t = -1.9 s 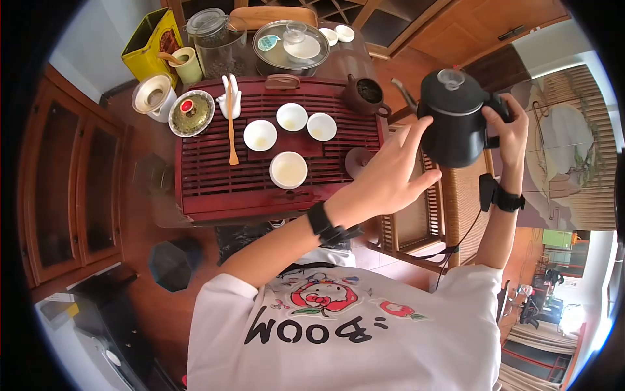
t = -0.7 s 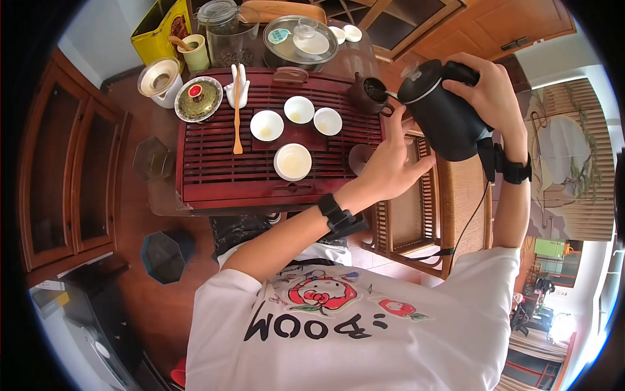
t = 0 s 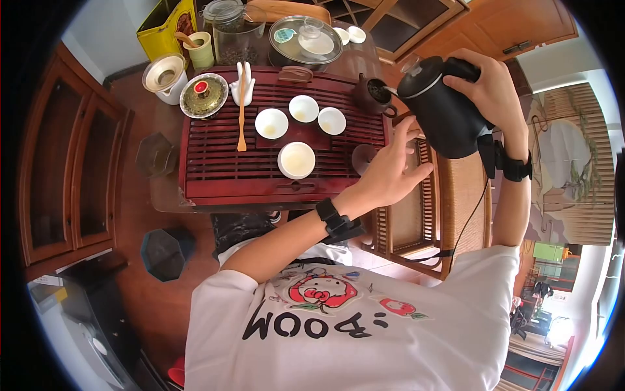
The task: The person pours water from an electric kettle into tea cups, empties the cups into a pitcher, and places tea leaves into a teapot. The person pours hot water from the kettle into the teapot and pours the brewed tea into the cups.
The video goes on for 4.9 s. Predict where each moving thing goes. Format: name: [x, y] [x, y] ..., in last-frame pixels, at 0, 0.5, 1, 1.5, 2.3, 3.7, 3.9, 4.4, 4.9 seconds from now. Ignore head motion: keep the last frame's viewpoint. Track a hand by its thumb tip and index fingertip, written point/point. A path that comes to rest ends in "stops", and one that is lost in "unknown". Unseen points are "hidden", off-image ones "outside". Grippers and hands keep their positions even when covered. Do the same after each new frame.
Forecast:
black electric kettle: [441, 108] [441, 108] [439, 106] [437, 101] [429, 98] [387, 52] [377, 52] [375, 54] [372, 55]
left hand: [433, 169]/[413, 114] [428, 172]/[410, 116] [427, 171]/[407, 116] [426, 172]/[408, 114] [424, 170]/[404, 111] [275, 219]/[267, 223] [277, 213]/[259, 220] [280, 216]/[258, 220] [247, 182]/[235, 195]
right hand: [450, 78]/[450, 57] [445, 76]/[443, 54] [440, 74]/[437, 51] [433, 66]/[429, 45] [428, 66]/[423, 43] [411, 50]/[417, 45] [401, 53]/[408, 48] [396, 64]/[403, 57] [377, 168]/[373, 154]

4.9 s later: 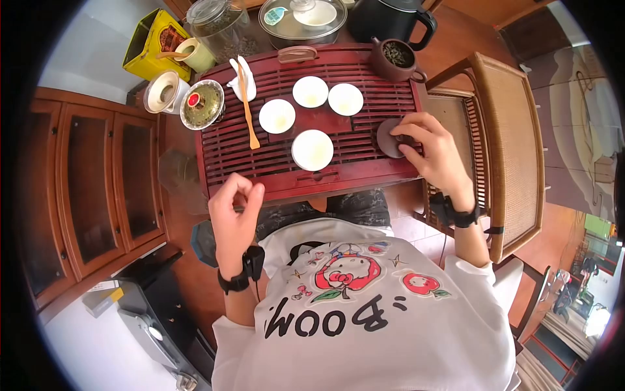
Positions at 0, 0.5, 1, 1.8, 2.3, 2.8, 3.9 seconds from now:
brown clay teapot: [394, 61] [394, 61] [394, 61] [395, 60] [403, 77] [391, 102] [387, 100]
brown clay teapot lid: [394, 138] [409, 73] [397, 51] [399, 54] [407, 69] [384, 97] [372, 98]
left hand: [260, 184]/[250, 198] [256, 169]/[248, 185] [258, 169]/[250, 183] [259, 167]/[251, 183] [317, 161]/[304, 167] [400, 171]/[393, 112] [394, 173]/[379, 113]
right hand: [406, 148]/[398, 132] [423, 80]/[416, 66] [409, 50]/[401, 40] [419, 73]/[411, 78] [430, 86]/[421, 90] [422, 105]/[422, 111] [411, 102]/[419, 105]

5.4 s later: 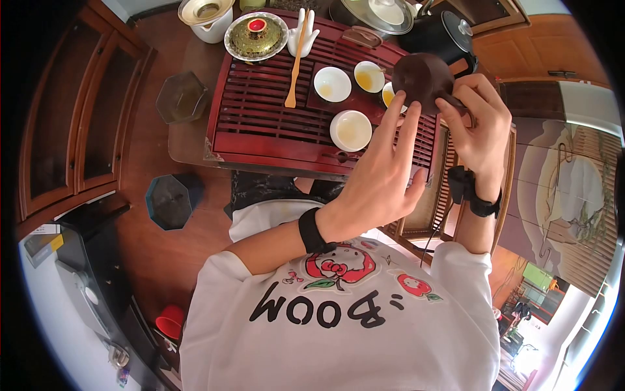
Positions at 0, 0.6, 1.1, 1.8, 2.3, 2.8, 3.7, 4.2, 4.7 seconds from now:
brown clay teapot: [423, 82] [416, 80] [375, 89] [376, 89] [398, 93] [400, 140] [416, 142] [399, 138] [443, 123]
brown clay teapot lid: [412, 77] [417, 71] [363, 85] [360, 88] [400, 82] [387, 140] [399, 148] [392, 139] [454, 118]
left hand: [420, 169]/[417, 101] [417, 166]/[426, 96] [385, 181]/[380, 114] [389, 190]/[392, 130] [402, 181]/[421, 139] [389, 215]/[400, 188] [396, 232]/[412, 211] [392, 227]/[408, 202] [394, 223]/[411, 203]
right hand: [441, 101]/[449, 95] [449, 91]/[442, 97] [398, 101]/[407, 95] [396, 111]/[413, 108] [435, 101]/[428, 113] [418, 155]/[431, 151] [430, 168]/[444, 172] [421, 153]/[433, 150] [468, 139]/[462, 154]

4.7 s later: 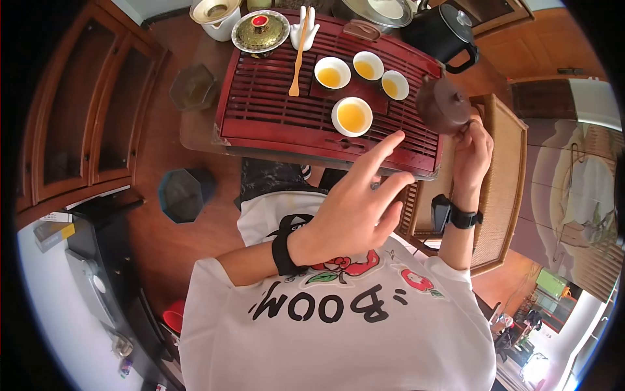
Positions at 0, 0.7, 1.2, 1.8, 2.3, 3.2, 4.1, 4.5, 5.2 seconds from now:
brown clay teapot: [442, 107] [442, 80] stops
brown clay teapot lid: [452, 101] [449, 76] stops
small white teacup: [394, 85] [394, 85] [394, 85] [394, 85] [394, 85] [422, 100] [437, 119] stops
small white teacup: [368, 66] [368, 66] [368, 66] [368, 66] [368, 66] [368, 66] [368, 66] [366, 50] [363, 47]
left hand: [394, 203]/[410, 181] [327, 191]/[333, 168] [310, 226]/[314, 209] [258, 217]/[255, 199] [265, 116]/[259, 115] [280, 94]/[276, 98] [281, 95]/[278, 97] [284, 96]/[279, 96] [296, 113]/[294, 111]
right hand: [470, 123]/[464, 138] [458, 93]/[452, 99] [452, 99]/[443, 105] [410, 133]/[409, 124] [413, 134]/[409, 130] [415, 109]/[433, 87] [386, 85]/[397, 50] [362, 60]/[365, 31] [333, 93]/[319, 60]

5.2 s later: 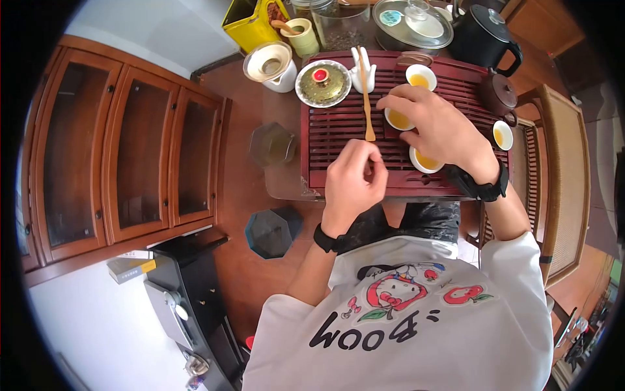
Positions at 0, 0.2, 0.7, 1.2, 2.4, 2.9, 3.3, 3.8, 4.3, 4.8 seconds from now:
small white teacup: [400, 115] [386, 120] [329, 148] stops
left hand: [376, 159]/[375, 159] [383, 172]/[383, 171] [390, 182]/[395, 172] [389, 179]/[389, 178] [388, 175]/[391, 175] [389, 174]/[390, 173] [388, 173]/[389, 173] [386, 172]/[387, 171] [383, 173]/[382, 173] [384, 172]/[382, 173]
right hand: [406, 134]/[386, 105] [392, 132]/[369, 111] [346, 157]/[316, 143] [423, 172]/[403, 134] [477, 167]/[477, 164] [480, 164]/[480, 163] stops

